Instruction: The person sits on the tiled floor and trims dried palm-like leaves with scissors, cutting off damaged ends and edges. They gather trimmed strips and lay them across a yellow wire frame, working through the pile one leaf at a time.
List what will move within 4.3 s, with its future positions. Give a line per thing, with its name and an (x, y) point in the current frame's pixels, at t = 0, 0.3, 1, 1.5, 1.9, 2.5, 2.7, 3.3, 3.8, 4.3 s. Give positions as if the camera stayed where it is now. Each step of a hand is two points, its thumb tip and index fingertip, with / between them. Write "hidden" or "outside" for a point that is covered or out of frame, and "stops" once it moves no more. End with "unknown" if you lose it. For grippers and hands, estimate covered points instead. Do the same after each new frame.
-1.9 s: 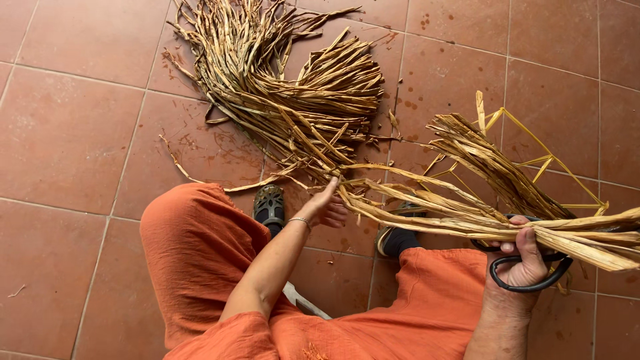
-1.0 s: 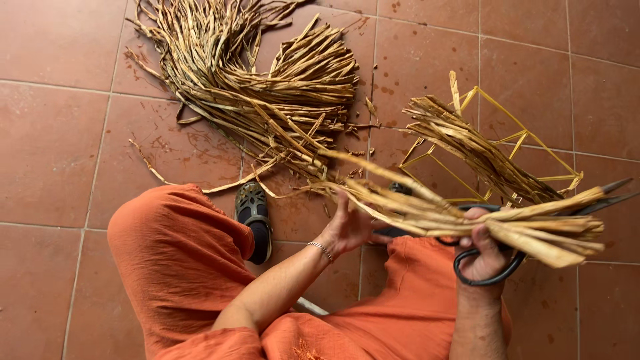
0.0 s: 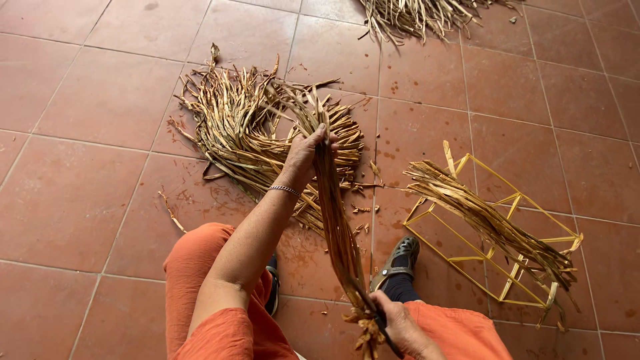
black-handled scissors: (380, 320) (358, 313) (398, 243) (393, 247) (390, 247) (413, 251) (411, 261) (412, 257) (398, 266) (393, 271)
bundle of dried leaves: (340, 230) (335, 214) (332, 204) (332, 208) (333, 211) (333, 214) (334, 214) (330, 218) (324, 223) (320, 224)
left hand: (321, 125)/(328, 135) (342, 140)/(343, 150) (360, 194)/(362, 196) (356, 191)/(356, 200) (358, 202)/(355, 211) (357, 215)/(358, 218) (352, 216)/(348, 223) (344, 229)/(351, 229) (331, 243)/(340, 239) (325, 243)/(335, 237)
right hand: (368, 322)/(368, 303) (363, 333)/(361, 311) (380, 256)/(405, 235) (373, 264)/(402, 241) (369, 266)/(398, 239) (404, 268)/(401, 246) (408, 275)/(401, 240) (405, 269)/(397, 257) (406, 282)/(386, 251) (415, 292)/(376, 277)

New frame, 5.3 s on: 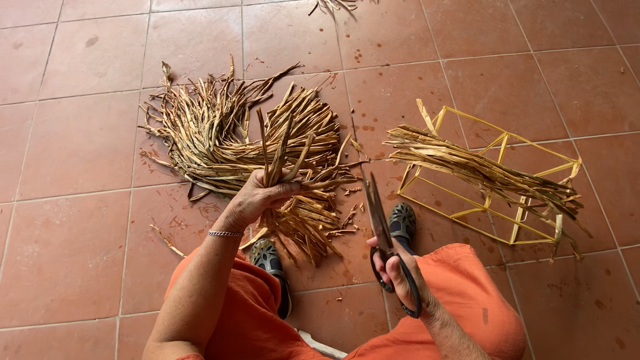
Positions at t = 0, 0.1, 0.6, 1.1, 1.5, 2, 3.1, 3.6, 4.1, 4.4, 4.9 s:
black-handled scissors: (385, 243) (381, 244) (379, 244) (369, 253) (358, 240) (366, 239) (343, 231) (373, 237) (411, 264) (412, 275) (421, 305)
bundle of dried leaves: (283, 198) (281, 199) (285, 207) (272, 194) (275, 200) (272, 197) (288, 221) (279, 192) (344, 92) (421, 116) (529, 188)
left hand: (295, 187)/(302, 186) (292, 191)/(298, 188) (297, 205)/(304, 199) (285, 176)/(295, 166) (294, 187)/(304, 175) (286, 179)/(295, 167) (297, 222)/(311, 212) (300, 189)/(308, 170) (381, 19)/(393, 36) (560, 27)/(524, 46) (628, 213)/(639, 203)
right hand: (393, 259)/(370, 242) (391, 256)/(367, 240) (381, 253)/(368, 244) (392, 257)/(348, 252) (373, 242)/(341, 241) (375, 234)/(349, 244) (367, 220)/(325, 235) (384, 225)/(356, 240) (420, 255)/(395, 265) (419, 263)/(395, 274) (420, 278)/(403, 284)

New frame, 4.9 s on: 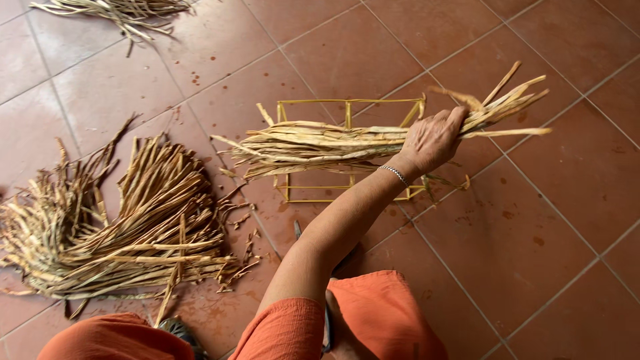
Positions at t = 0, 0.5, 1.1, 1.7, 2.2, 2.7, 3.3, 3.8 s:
black-handled scissors: (322, 305) (320, 302) (315, 285) (284, 263) (280, 269) (271, 262) (221, 198) (195, 199)
bundle of dried leaves: (385, 138) (334, 152) (342, 137) stops
small bunch of dried leaves: hidden hidden hidden (160, 255) (166, 250) (158, 247) (142, 244) (153, 253)
left hand: (459, 128)/(462, 115) (432, 160)/(431, 136) (174, 247)/(179, 242) (194, 262)/(174, 237) (192, 249)/(176, 223) (172, 234)/(170, 228) (171, 228)/(171, 212) (169, 260)/(177, 236)
right hand: (308, 281)/(303, 291) (316, 299)/(314, 300) (305, 299)/(301, 283) (277, 285)/(284, 262) (273, 293)/(280, 266) (261, 284)/(271, 263) (198, 231)/(209, 204) (169, 234)/(182, 217)

